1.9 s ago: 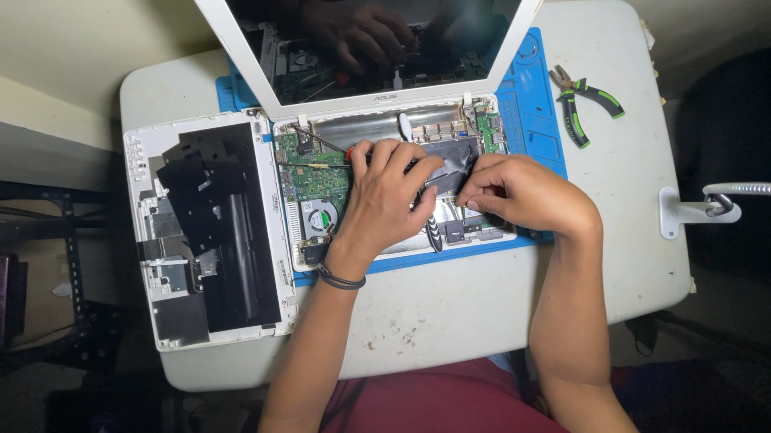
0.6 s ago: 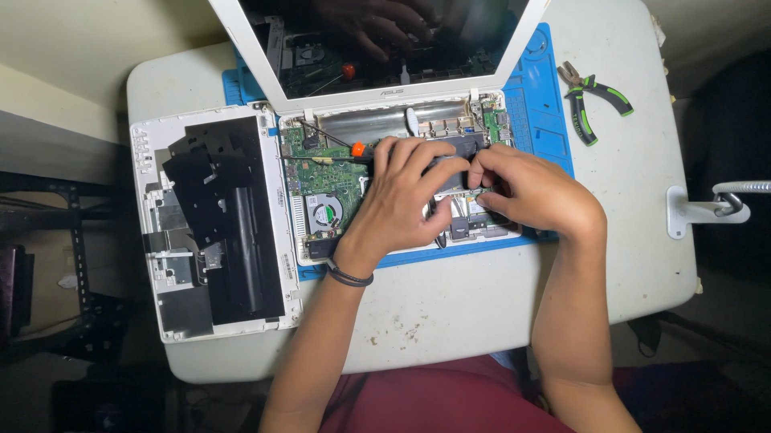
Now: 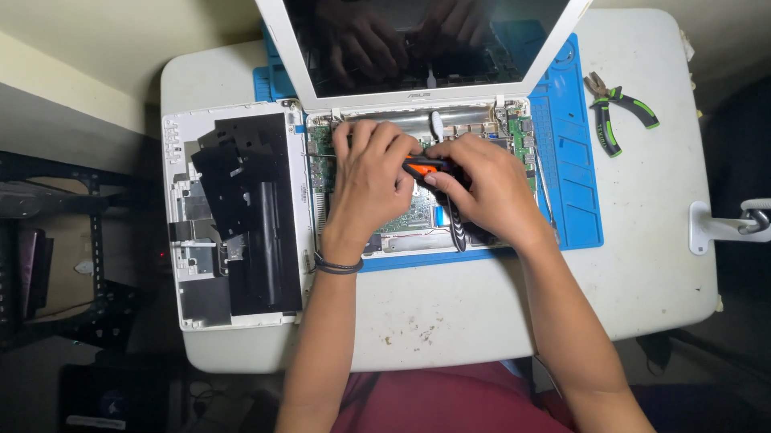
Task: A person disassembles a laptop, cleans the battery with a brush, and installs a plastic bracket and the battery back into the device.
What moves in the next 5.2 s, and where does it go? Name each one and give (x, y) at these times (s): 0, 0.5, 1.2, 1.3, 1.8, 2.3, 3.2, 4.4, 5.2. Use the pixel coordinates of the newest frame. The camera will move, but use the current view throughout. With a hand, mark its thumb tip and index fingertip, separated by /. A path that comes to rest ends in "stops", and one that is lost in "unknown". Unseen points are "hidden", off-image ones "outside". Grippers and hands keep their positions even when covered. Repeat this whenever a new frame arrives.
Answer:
black precision screwdriver with blue cap: (410, 158) (421, 142) (436, 129) (442, 128) (473, 127) (467, 130) (478, 134) (537, 132) (543, 131)
left hand: (395, 174)/(417, 152) (383, 155)/(403, 127) (379, 142)/(383, 118) (387, 139)/(391, 119) (422, 148)/(423, 129) (419, 143)/(418, 136) (430, 147)/(419, 151) (415, 150)/(408, 139) (419, 151)/(421, 143)
right hand: (430, 175)/(430, 153) (460, 144)/(455, 141) (495, 121)/(484, 126) (501, 119)/(490, 123) (520, 117)/(510, 114) (514, 127)/(508, 123) (527, 127)/(519, 127) (610, 119)/(595, 121) (612, 118)/(599, 119)

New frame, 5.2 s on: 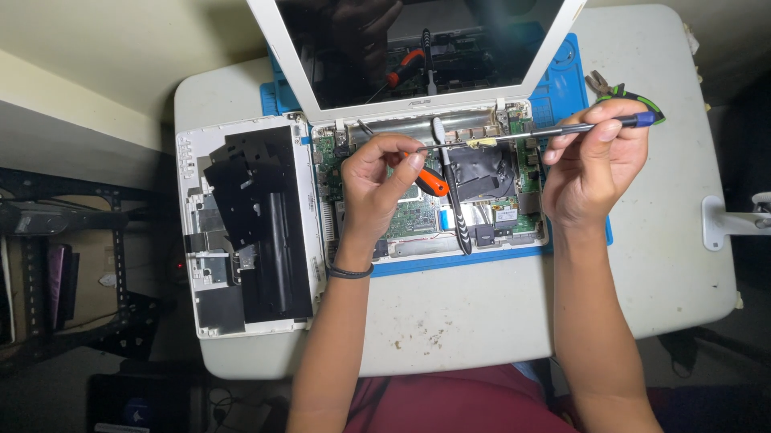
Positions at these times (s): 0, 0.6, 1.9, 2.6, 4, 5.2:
black precision screwdriver with blue cap: (536, 133) (536, 136) (558, 137) (593, 165) (591, 164) (572, 170)
left hand: (418, 157)/(419, 150) (420, 153)/(418, 151) (451, 167)/(451, 153) (481, 210)/(501, 208) (496, 205)/(488, 206) (476, 209)/(494, 208)
right hand: (607, 118)/(596, 119) (604, 121)/(596, 124) (627, 119)/(624, 110) (655, 126)/(667, 112) (665, 133)/(677, 117) (611, 138)/(623, 125)

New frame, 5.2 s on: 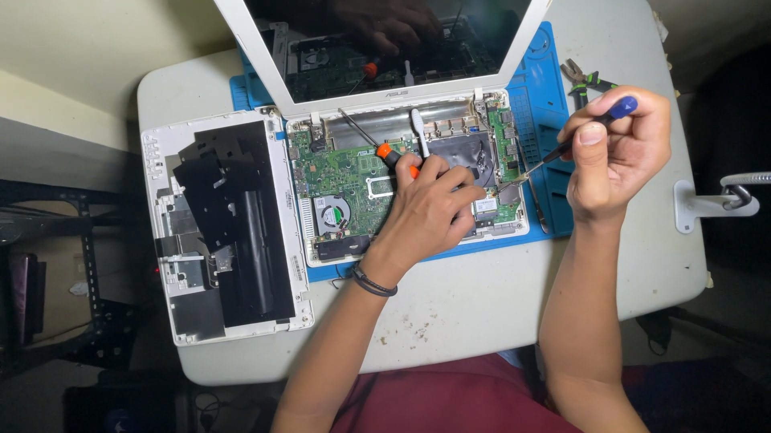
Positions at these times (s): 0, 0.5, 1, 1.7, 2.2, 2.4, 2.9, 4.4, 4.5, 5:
black precision screwdriver with blue cap: (552, 158) (548, 157) (545, 162) (546, 153) (542, 162) (551, 159) (544, 154) (543, 153) (544, 152) (529, 160)
right hand: (589, 124)/(601, 110) (570, 138)/(587, 114) (566, 151)/(582, 119) (588, 123)/(573, 97) (556, 133)/(566, 120) (609, 144)/(568, 125) (575, 127)/(562, 102) (573, 112)/(569, 97) (567, 127)/(566, 99) (542, 128)/(537, 126)

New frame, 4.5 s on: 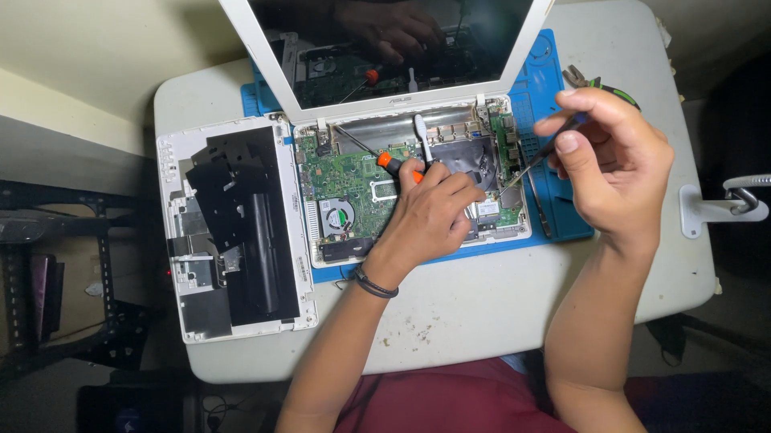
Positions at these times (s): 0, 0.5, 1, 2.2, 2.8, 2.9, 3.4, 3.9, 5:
black precision screwdriver with blue cap: (541, 154) (527, 162) (512, 135) (432, 131) (405, 135) (400, 136) (396, 138) (359, 125) (382, 136)
black and white toothbrush: (428, 155) (428, 155) (428, 155) (428, 155) (428, 155) (428, 155) (428, 155) (428, 155) (473, 130)
left hand: (454, 209)/(478, 201) (449, 206)/(476, 199) (407, 162)/(419, 145) (376, 137)/(371, 122) (354, 135)/(349, 117) (350, 138)/(342, 121) (364, 140)/(343, 128) (325, 135)/(336, 121) (344, 133)/(359, 119)
right hand: (563, 129)/(562, 102) (539, 130)/(533, 129) (581, 112)/(606, 111) (497, 132)/(515, 120) (465, 142)/(474, 132) (456, 150)/(466, 137) (455, 148)/(464, 141) (433, 190)/(464, 182) (484, 139)/(481, 130)

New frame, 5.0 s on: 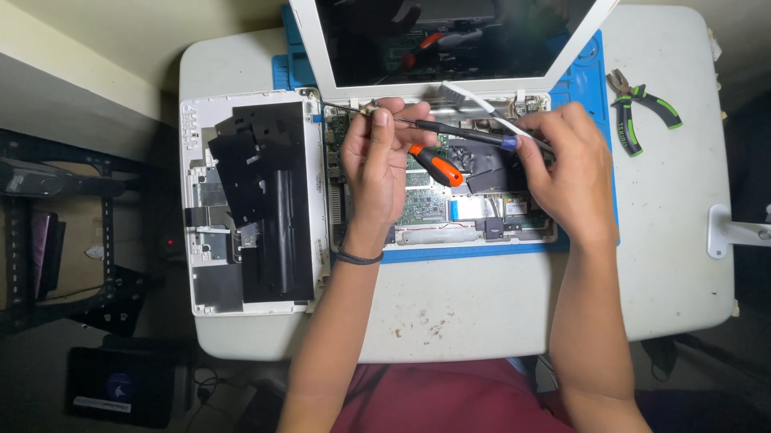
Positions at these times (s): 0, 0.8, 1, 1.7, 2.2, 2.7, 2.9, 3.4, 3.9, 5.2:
black precision screwdriver with blue cap: (420, 124) (449, 125) (448, 123) (445, 125) (435, 132) (406, 122) (404, 118) (407, 120) (480, 142) (435, 164)
orange and black screwdriver: (417, 149) (417, 149) (417, 149) (421, 161) (428, 160) (413, 151) (414, 151) (410, 150) (410, 150) (450, 146)
black and white toothbrush: (511, 126) (446, 154) (445, 154) hidden hidden hidden hidden (456, 139) (395, 125) (395, 125)
left hand: (382, 116)/(398, 103) (406, 129)/(424, 110) (406, 130)/(423, 107) (414, 127)/(422, 106) (419, 124)/(416, 111) (384, 112)/(387, 88) (380, 113)/(383, 87) (380, 119)/(387, 92) (454, 146)/(465, 122) (437, 133)/(456, 134)
right hand: (522, 137)/(520, 127) (445, 147)/(450, 150) (446, 145)/(452, 149) (435, 173)/(441, 153) (443, 169)/(452, 153) (434, 170)/(438, 149) (437, 171)/(440, 152) (500, 140)/(491, 132) (527, 131)/(517, 117) (467, 167)/(464, 148)

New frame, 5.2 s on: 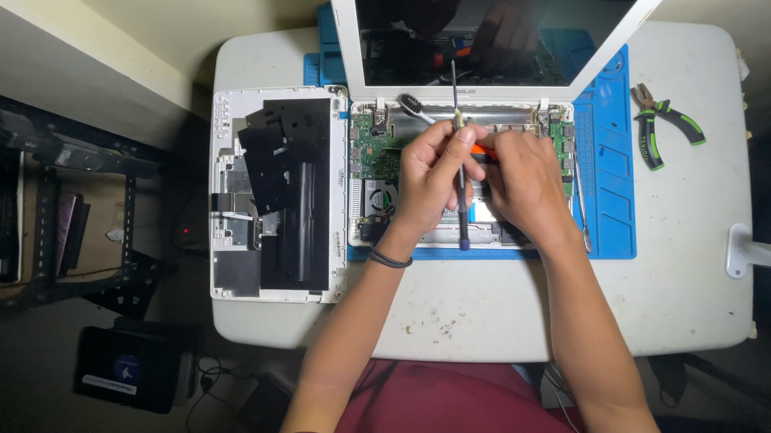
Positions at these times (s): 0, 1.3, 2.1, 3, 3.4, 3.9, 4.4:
black precision screwdriver with blue cap: (460, 162) (413, 131) (422, 136) (458, 175) (462, 174) hidden hidden
orange and black screwdriver: (473, 148) (467, 179) (463, 182) (470, 209) (470, 192) stops
left hand: (465, 132)/(482, 135) (421, 124)/(436, 126) (424, 138)/(430, 146) (465, 172)/(459, 179) (459, 176)/(464, 174) (460, 178)/(454, 178) (476, 187)/(410, 168)
right hand: (488, 170)/(487, 151) (503, 183)/(511, 164) (496, 193)/(500, 164) (489, 219)/(489, 190) (524, 162)/(557, 178) (440, 173)/(456, 175) (359, 217)/(351, 200)

